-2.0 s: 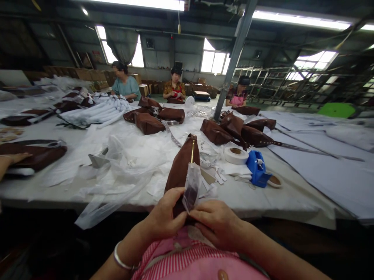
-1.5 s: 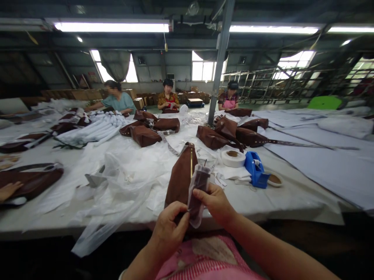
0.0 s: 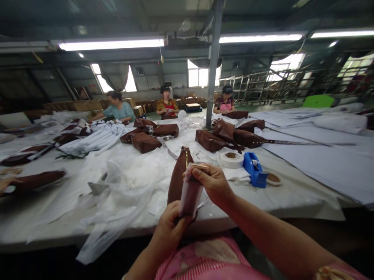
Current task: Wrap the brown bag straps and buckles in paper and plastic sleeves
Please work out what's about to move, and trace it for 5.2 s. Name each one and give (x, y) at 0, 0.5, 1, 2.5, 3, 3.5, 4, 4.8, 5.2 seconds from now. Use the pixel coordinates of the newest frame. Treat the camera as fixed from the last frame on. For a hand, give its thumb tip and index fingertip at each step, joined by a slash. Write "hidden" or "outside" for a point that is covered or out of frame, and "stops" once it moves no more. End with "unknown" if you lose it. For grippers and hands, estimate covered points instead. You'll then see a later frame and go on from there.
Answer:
brown leather bag with studded strap: (181, 179) (175, 187) (177, 182) (178, 171) (177, 167) (178, 180) (180, 187) (186, 186) (185, 182)
translucent plastic sleeve: (191, 193) (223, 262) (198, 199) (179, 196) stops
left hand: (189, 215)/(194, 214) (185, 222)/(190, 222) (176, 207)/(179, 201) (169, 137)/(177, 143) (184, 145)/(185, 149) unknown
right hand: (192, 170)/(188, 173) (217, 273)/(194, 274) (199, 175)/(195, 176) (176, 148)/(174, 148) (182, 126)/(175, 136) (160, 169)/(156, 170) (180, 141)/(175, 129) (188, 184)/(186, 187) (197, 174)/(196, 182)

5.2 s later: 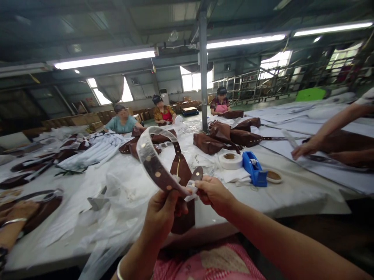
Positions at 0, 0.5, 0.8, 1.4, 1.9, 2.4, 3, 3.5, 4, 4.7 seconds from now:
left hand: (178, 188)/(184, 192) (182, 184)/(180, 187) (183, 188)/(185, 192) (181, 187)/(182, 191) (184, 188)/(186, 188) (183, 181)/(185, 180) (183, 175)/(184, 174) (179, 161)/(180, 164) (182, 186)/(182, 194) (181, 190)/(179, 180)
right hand: (193, 181)/(194, 189) (192, 190)/(182, 188) (190, 184)/(184, 171) (185, 192)/(187, 196) (184, 183)/(184, 185) (188, 168)/(187, 175) (187, 156)/(187, 168) (180, 171)/(181, 171) (184, 168)/(186, 172) (183, 185)/(184, 188)

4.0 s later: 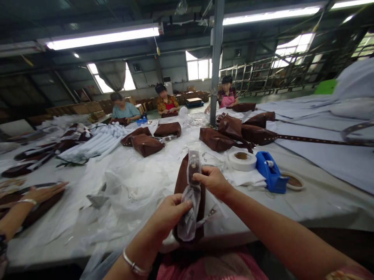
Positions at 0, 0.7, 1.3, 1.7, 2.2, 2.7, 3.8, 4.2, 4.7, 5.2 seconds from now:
brown leather bag with studded strap: (189, 201) (190, 208) (199, 201) (202, 198) (194, 198) (192, 203) (187, 206) (186, 209) (181, 218) (184, 215)
translucent plastic sleeve: (189, 214) (192, 206) (190, 204) (178, 209) (172, 209) (171, 206) (185, 208) (196, 235) (201, 237) (202, 235)
brown cardboard strip: hidden hidden (219, 189) (217, 190) (218, 189) (204, 205) (186, 205) (197, 215) hidden hidden
left hand: (193, 200)/(192, 207) (192, 206)/(188, 190) (204, 200)/(198, 203) (191, 198)/(187, 206) (181, 199)/(181, 208) (178, 200)/(180, 207) (189, 205)/(192, 212) (204, 217)/(199, 229) (204, 218)/(208, 224) (207, 218)/(205, 231)
right hand: (194, 175)/(196, 178) (195, 200)/(195, 200) (208, 193)/(206, 195) (218, 208)/(221, 203) (228, 196)/(230, 202) (218, 213)/(223, 218) (210, 227)/(200, 212) (194, 212)/(194, 215) (194, 215)/(189, 208) (201, 216)/(202, 216)

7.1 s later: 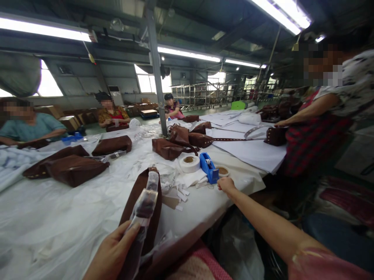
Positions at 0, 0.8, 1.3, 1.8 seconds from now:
brown leather bag with studded strap: (140, 218) (124, 235) (123, 235) (128, 229)
translucent plastic sleeve: (139, 229) (134, 258) (129, 259) (129, 252)
left hand: (141, 221)/(145, 221) (134, 233)/(141, 231) (130, 227)/(139, 234) (127, 229)/(136, 234)
right hand: (213, 176)/(215, 181) (137, 228)/(145, 235) (142, 232)/(136, 239) (139, 229)/(149, 225)

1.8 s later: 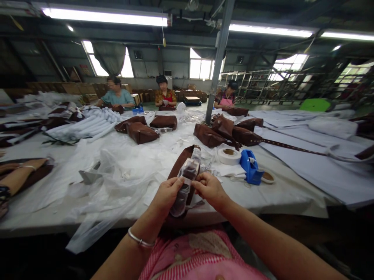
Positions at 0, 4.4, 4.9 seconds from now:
brown leather bag with studded strap: (183, 179) (123, 134) (123, 134)
brown leather bag with gold buckle: (209, 136) (184, 168) (185, 175)
right hand: (191, 182)/(196, 184) (176, 195)/(181, 197) unknown

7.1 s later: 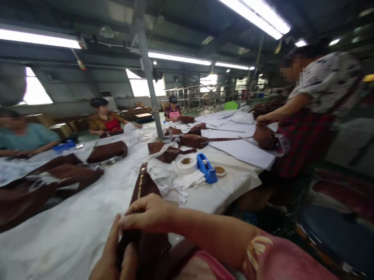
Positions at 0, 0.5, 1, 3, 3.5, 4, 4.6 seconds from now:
brown leather bag with gold buckle: (147, 218) (131, 246) (136, 244) hidden hidden (141, 215) (134, 235)
small white paper strip: hidden hidden hidden (196, 183) (196, 183) (186, 184) (163, 206)
left hand: (137, 241)/(125, 215) (123, 258)/(103, 227) (130, 252)/(115, 223) unknown
right hand: (117, 227)/(122, 225) (121, 249)/(121, 242) (122, 278)/(118, 263) (215, 165)/(217, 161) (218, 163)/(219, 165) (188, 184)/(189, 185) (166, 207)/(170, 211)

